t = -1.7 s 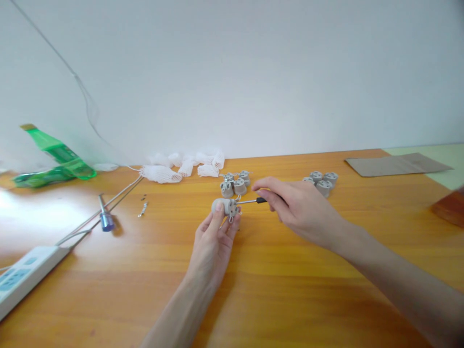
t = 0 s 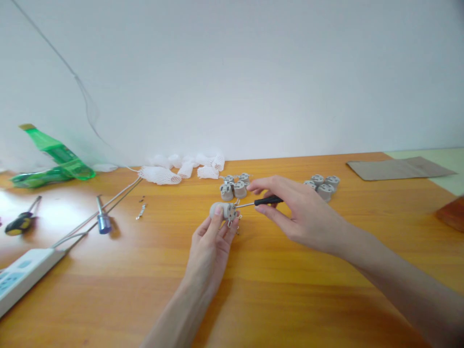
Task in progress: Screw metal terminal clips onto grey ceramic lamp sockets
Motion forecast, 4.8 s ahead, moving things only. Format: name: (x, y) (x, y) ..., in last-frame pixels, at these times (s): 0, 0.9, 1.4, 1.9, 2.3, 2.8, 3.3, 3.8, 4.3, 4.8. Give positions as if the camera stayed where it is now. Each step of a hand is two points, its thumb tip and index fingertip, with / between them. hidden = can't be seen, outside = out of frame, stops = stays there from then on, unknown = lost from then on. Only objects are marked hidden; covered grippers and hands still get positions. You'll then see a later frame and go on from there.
grey ceramic lamp socket with metal clip: (222, 212) (219, 210) (221, 211) (223, 211) (222, 211) (220, 211) (223, 210) (251, 225) (240, 217) (249, 225)
small black screwdriver: (262, 201) (261, 200) (262, 201) (263, 203) (263, 201) (262, 204) (258, 211) (259, 214) (259, 216) hidden
left hand: (225, 207)/(229, 207) (221, 207)/(224, 207) (223, 207)/(226, 207) (221, 205)/(227, 207) (223, 206)/(229, 207) (221, 206)/(226, 206) (233, 215)/(230, 211) (251, 235)/(247, 221) (246, 229)/(251, 220) (248, 235)/(252, 219)
right hand: (263, 204)/(250, 194) (266, 205)/(248, 191) (266, 205)/(250, 196) (262, 204)/(251, 198) (264, 203)/(252, 195) (263, 201)/(254, 198) (259, 215)/(251, 214) (258, 224)/(248, 226) (257, 222)/(248, 222) (255, 225)/(246, 226)

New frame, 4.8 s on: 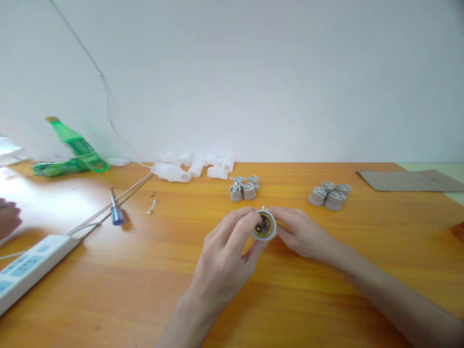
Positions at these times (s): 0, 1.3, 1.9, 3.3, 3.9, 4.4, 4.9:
grey ceramic lamp socket with metal clip: (264, 225) (234, 206) (231, 205) (231, 205) (239, 210) (233, 207) (235, 208)
left hand: (261, 235)/(269, 219) (237, 205)/(240, 203) (233, 203)/(238, 201) (234, 204)/(238, 203) (239, 206)/(244, 206) stops
right hand: (266, 227)/(256, 227) (280, 200)/(269, 194) (280, 203)/(272, 195) (280, 201)/(272, 190) (281, 200)/(273, 195) (281, 200)/(269, 191) (283, 209)/(262, 205)

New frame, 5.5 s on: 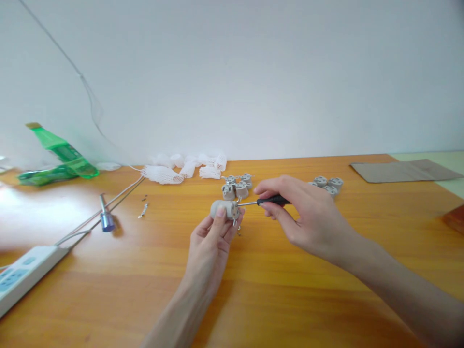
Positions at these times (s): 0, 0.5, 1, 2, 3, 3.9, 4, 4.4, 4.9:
grey ceramic lamp socket with metal clip: (224, 210) (229, 212) (220, 208) (243, 219) (208, 213) (226, 214) (227, 215) (222, 211) (245, 222)
small black screwdriver: (265, 201) (273, 202) (263, 207) (266, 196) (257, 216) (256, 209) (253, 212) (261, 203) (274, 192)
left hand: (227, 209)/(233, 207) (231, 211)/(235, 208) (224, 208)/(227, 206) (247, 228)/(236, 206) (217, 204)/(210, 199) (227, 223)/(227, 194) (227, 224)/(229, 195) (222, 221)/(226, 198) (243, 232)/(249, 201)
right hand: (267, 205)/(252, 197) (266, 193)/(266, 193) (257, 211)/(249, 212) (270, 197)/(264, 199) (257, 218)/(252, 216) (264, 211)/(255, 205) (260, 215)/(252, 208) (269, 205)/(261, 199) (282, 191)/(276, 189)

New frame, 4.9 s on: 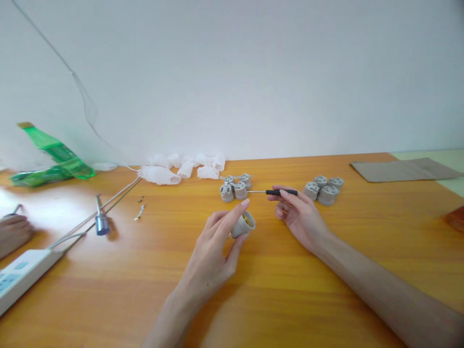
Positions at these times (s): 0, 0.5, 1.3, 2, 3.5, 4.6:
grey ceramic lamp socket with metal clip: (244, 224) (256, 230) (260, 240) (256, 233) (213, 212) (212, 213)
small black screwdriver: (273, 192) (274, 191) (273, 192) (273, 194) (260, 221) (249, 221)
left hand: (242, 234)/(247, 203) (248, 241)/(257, 217) (262, 248)/(264, 236) (263, 245)/(263, 243) (204, 206)/(212, 208) (202, 206)/(210, 211)
right hand: (281, 192)/(276, 189) (282, 190)/(275, 188) (281, 191)/(275, 189) (281, 191)/(275, 190) (260, 218)/(258, 219) (247, 208)/(247, 218)

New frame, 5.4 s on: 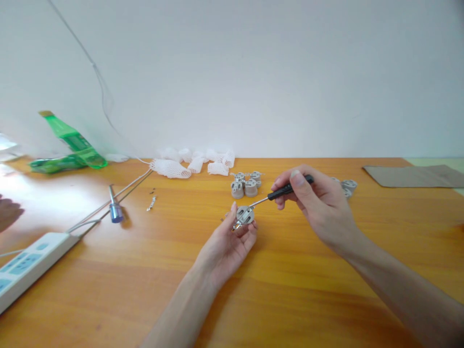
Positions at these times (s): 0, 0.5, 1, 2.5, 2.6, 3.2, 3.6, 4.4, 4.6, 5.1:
grey ceramic lamp socket with metal clip: (245, 216) (244, 216) (243, 215) (227, 206) (227, 206) (221, 203) (233, 203) (245, 206) stops
small black screwdriver: (280, 192) (279, 196) (278, 196) (265, 201) (265, 202) (261, 213) (260, 218) (265, 217) stops
left hand: (237, 207)/(244, 212) (236, 206)/(243, 212) (235, 206)/(242, 210) (218, 199)/(226, 202) (219, 199)/(226, 202) (227, 200)/(230, 202) (243, 214)/(244, 206) (250, 218)/(255, 213) (251, 219)/(254, 211) (251, 219)/(255, 216)
right hand: (292, 176)/(279, 189) (288, 180)/(278, 193) (285, 184)/(275, 195) (262, 208)/(261, 200) (263, 208)/(262, 200) (262, 218)/(255, 212) (259, 223)/(251, 218) stops

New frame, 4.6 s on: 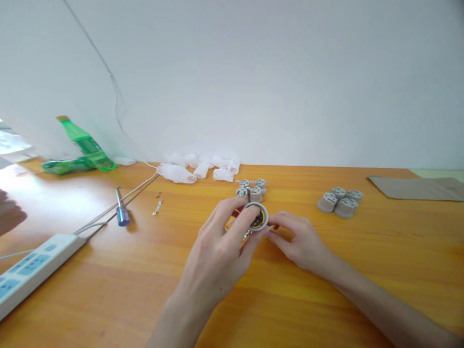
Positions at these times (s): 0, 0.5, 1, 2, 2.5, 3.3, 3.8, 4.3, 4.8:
grey ceramic lamp socket with metal clip: (255, 217) (254, 217) (263, 224) (238, 213) stops
small black screwdriver: (273, 227) (274, 228) (276, 223) (281, 212) (276, 213) (275, 212) (277, 211) (278, 211) (280, 214)
left hand: (260, 227)/(263, 220) (260, 228)/(264, 226) (265, 234)/(266, 226) (242, 210)/(243, 212) (241, 208)/(244, 211) (241, 211)/(243, 213) stops
right hand: (267, 232)/(258, 228) (266, 232)/(258, 229) (268, 234)/(258, 229) (283, 213)/(270, 204) (280, 218)/(265, 206) (280, 214)/(269, 210) (283, 216)/(267, 208) (283, 212)/(271, 210) (283, 212)/(274, 206)

